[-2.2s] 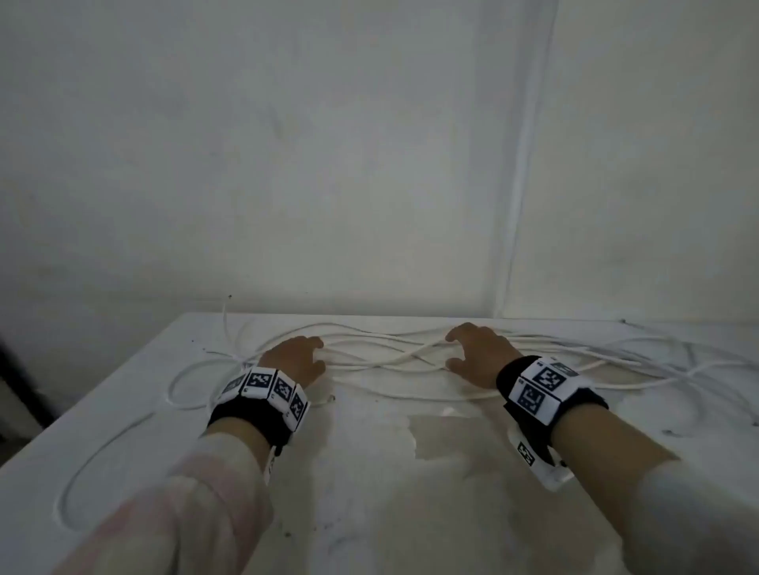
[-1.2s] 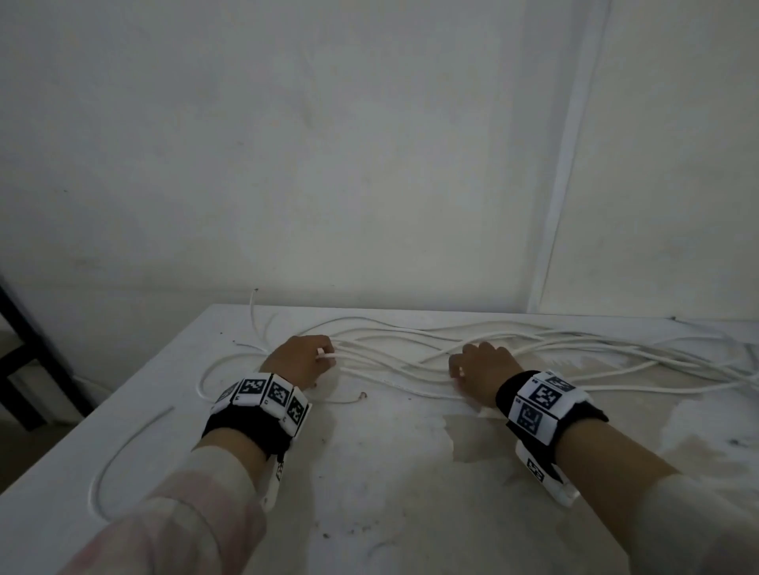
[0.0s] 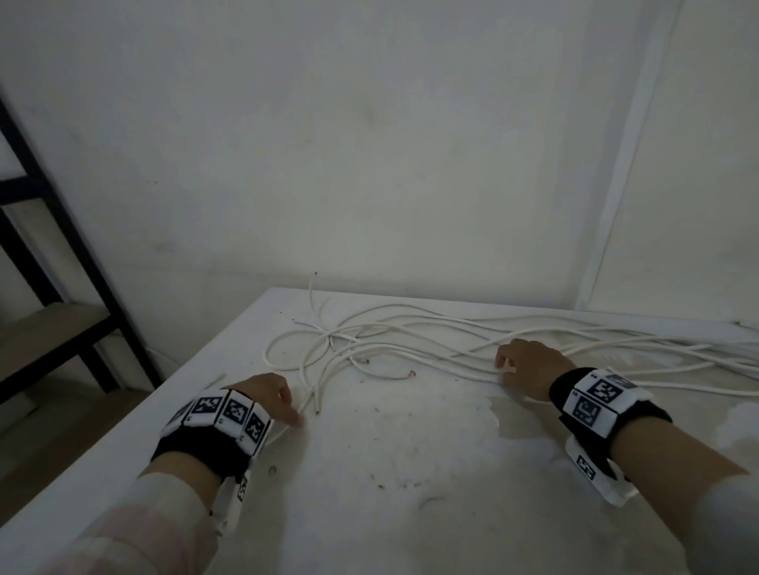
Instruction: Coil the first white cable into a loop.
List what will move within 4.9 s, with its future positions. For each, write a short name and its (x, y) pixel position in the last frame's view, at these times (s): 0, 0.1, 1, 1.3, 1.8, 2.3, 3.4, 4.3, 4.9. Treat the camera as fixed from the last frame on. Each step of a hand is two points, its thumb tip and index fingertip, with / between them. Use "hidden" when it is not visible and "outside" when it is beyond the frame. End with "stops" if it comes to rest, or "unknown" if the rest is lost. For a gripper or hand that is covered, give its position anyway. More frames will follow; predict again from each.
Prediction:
white cable: (445, 321) (445, 321) (441, 316) (434, 282) (459, 312) (503, 340) (596, 342) (564, 313) (509, 261)
left hand: (301, 418)/(284, 403) (318, 398)/(297, 392) (333, 302)/(329, 319) (298, 254)/(293, 269) (392, 246)/(405, 257) (507, 304)/(530, 322) (542, 346)/(547, 386) (504, 299)/(499, 322) (511, 280)/(497, 286)
right hand: (500, 373)/(498, 367) (496, 373)/(490, 358) (549, 315)/(546, 319) (587, 302)/(590, 313) (632, 345)/(583, 326) (582, 315)/(559, 321) (739, 463)/(756, 439) (734, 448)/(703, 392) (570, 329)/(582, 271)

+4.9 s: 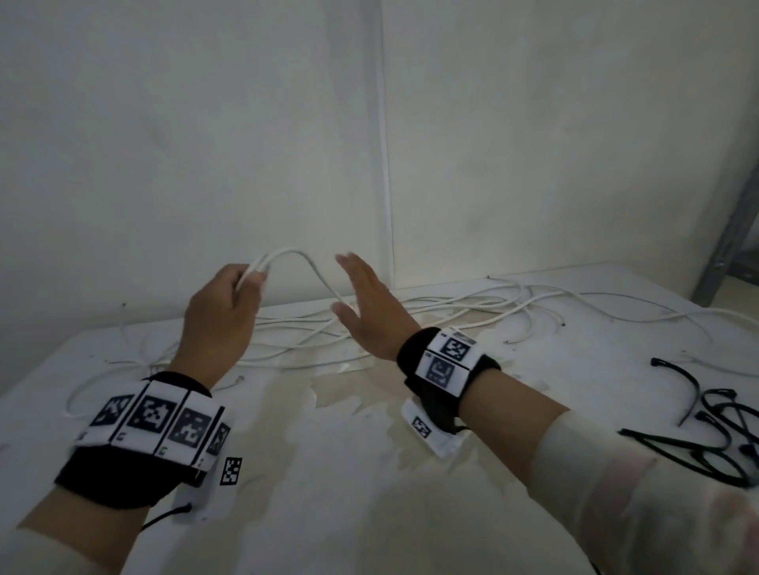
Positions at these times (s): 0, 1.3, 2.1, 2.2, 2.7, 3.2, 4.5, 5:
white cable: (302, 257) (281, 317) (236, 345) (243, 347) (257, 344) (248, 335) (283, 323) (301, 306)
left hand: (259, 270)/(262, 278) (276, 325)/(278, 352) (214, 315)/(225, 337) (222, 315)/(231, 339) (238, 319)/(245, 345) (230, 301)/(244, 324) (223, 308)/(250, 314) (286, 305)/(287, 296)
right hand: (333, 302)/(337, 255) (310, 281)/(307, 282) (247, 298)/(240, 282) (252, 292)/(251, 288) (322, 257)/(321, 267) (267, 273)/(270, 279) (288, 278)/(288, 295) (304, 258)/(298, 273)

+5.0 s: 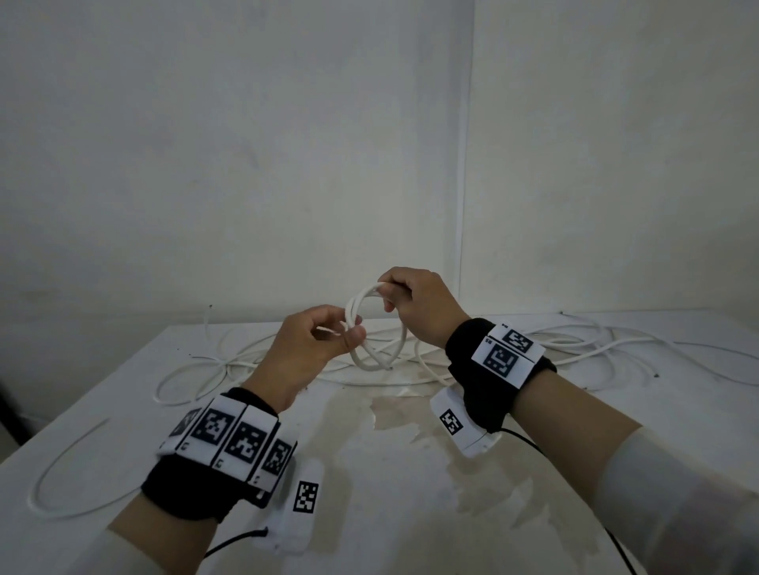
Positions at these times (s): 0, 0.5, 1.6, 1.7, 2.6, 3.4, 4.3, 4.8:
white cable: (376, 328) (345, 329) (334, 311) (327, 311) (277, 303) (342, 347) (342, 324) (370, 344)
left hand: (363, 326)/(365, 317) (316, 303)/(302, 319) (316, 293)/(310, 326) (305, 294)/(297, 330) (262, 287)/(256, 318) (341, 315)/(335, 340) (316, 284)/(306, 317) (348, 296)/(338, 331)
right hand: (381, 281)/(375, 295) (359, 292)/(360, 307) (385, 278)/(374, 290) (398, 279)/(390, 287) (403, 344)/(387, 336) (357, 304)/(358, 308) (410, 311)/(402, 314) (393, 302)/(378, 325)

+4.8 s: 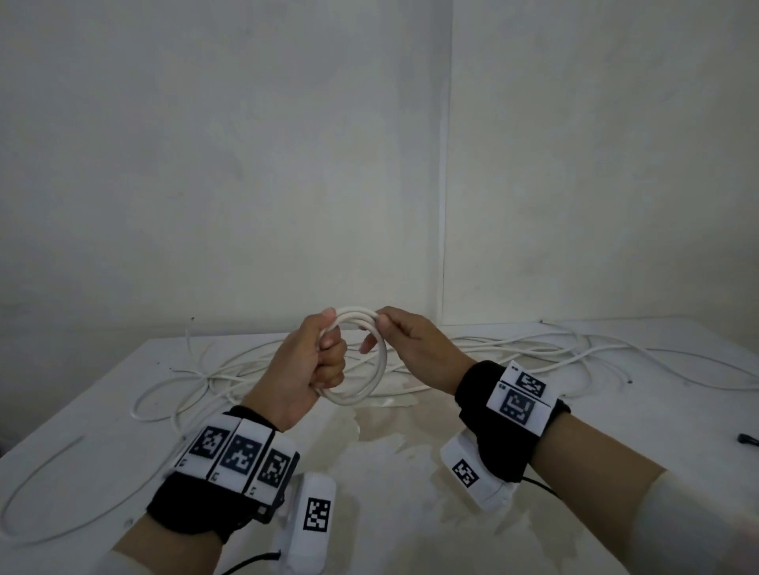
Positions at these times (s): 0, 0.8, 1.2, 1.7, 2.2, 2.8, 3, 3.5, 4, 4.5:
white cable: (353, 354) (386, 347) (393, 359) (411, 356) (376, 340) (387, 327) (395, 329) (407, 351) (407, 367) (407, 364)
left hand: (332, 308)/(321, 342) (354, 306)/(361, 339) (365, 309)/(368, 346) (379, 305)/(391, 344) (342, 295)/(343, 325) (343, 300)/(364, 327) (346, 315)/(373, 342) (381, 303)/(373, 338) (395, 310)/(386, 344) (389, 310)/(397, 350)
right hand: (375, 313)/(361, 336) (398, 300)/(403, 325) (410, 296)/(405, 316) (430, 280)/(424, 297) (417, 325)/(416, 345) (417, 303)/(405, 318) (422, 300)/(413, 316) (411, 300)/(403, 317) (402, 312)/(402, 331) (409, 313)/(405, 331)

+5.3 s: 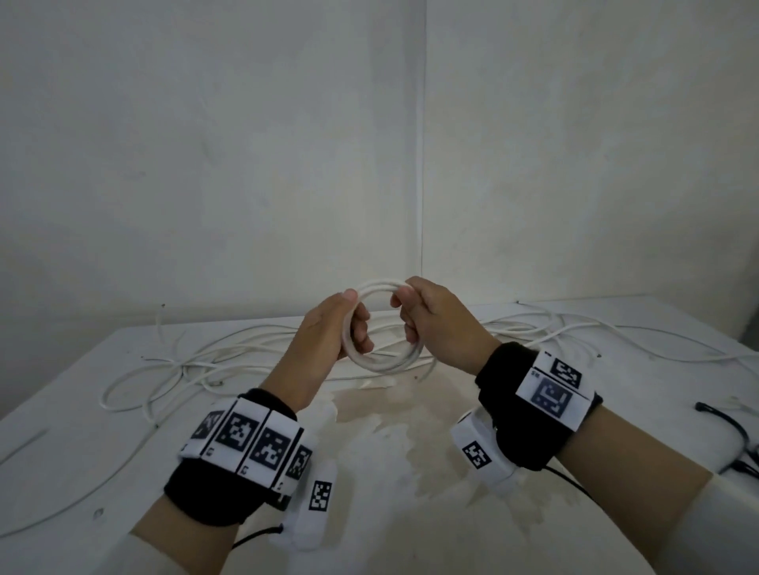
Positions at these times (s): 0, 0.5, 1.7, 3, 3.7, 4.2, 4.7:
white cable: (383, 327) (380, 321) (386, 332) (398, 336) (414, 360) (440, 367) (458, 366)
left hand: (349, 284)/(368, 320) (344, 279)/(348, 314) (357, 271)/(351, 318) (350, 295)/(376, 342) (391, 291)/(397, 340) (431, 314)/(418, 348) (425, 328)/(443, 362)
right hand: (393, 283)/(393, 309) (401, 286)/(389, 308) (394, 289)/(401, 319) (414, 311)/(403, 306) (410, 307)/(402, 312) (443, 311)/(428, 318) (469, 316)/(462, 332)

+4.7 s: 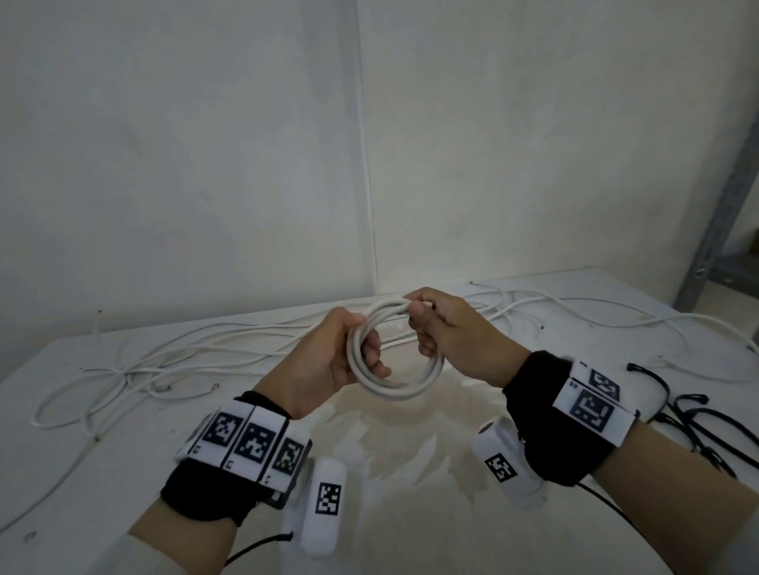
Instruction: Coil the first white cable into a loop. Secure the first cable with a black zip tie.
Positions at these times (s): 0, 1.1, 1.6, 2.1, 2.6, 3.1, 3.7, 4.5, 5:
white cable: (395, 349) (469, 387) (569, 405) (588, 396) (584, 389) (540, 384) (499, 383) (418, 364) (394, 357)
black zip tie: hidden hidden (655, 457) (655, 457) (658, 458) (636, 455) (635, 422) (505, 362) (429, 388)
left hand: (363, 314)/(379, 346) (460, 320)/(458, 365) (569, 343)/(554, 381) (590, 342)/(569, 370) (585, 336)/(564, 363) (538, 333)/(523, 362) (496, 329)/(479, 363) (410, 312)/(401, 348) (381, 306)/(377, 340)
right hand: (404, 299)/(397, 315) (478, 324)/(452, 327) (583, 342)/(557, 334) (690, 392)/(678, 386) (653, 458)/(641, 446) (626, 455)/(633, 456) (631, 407)/(611, 401) (512, 326)/(527, 328) (442, 352)/(449, 361)

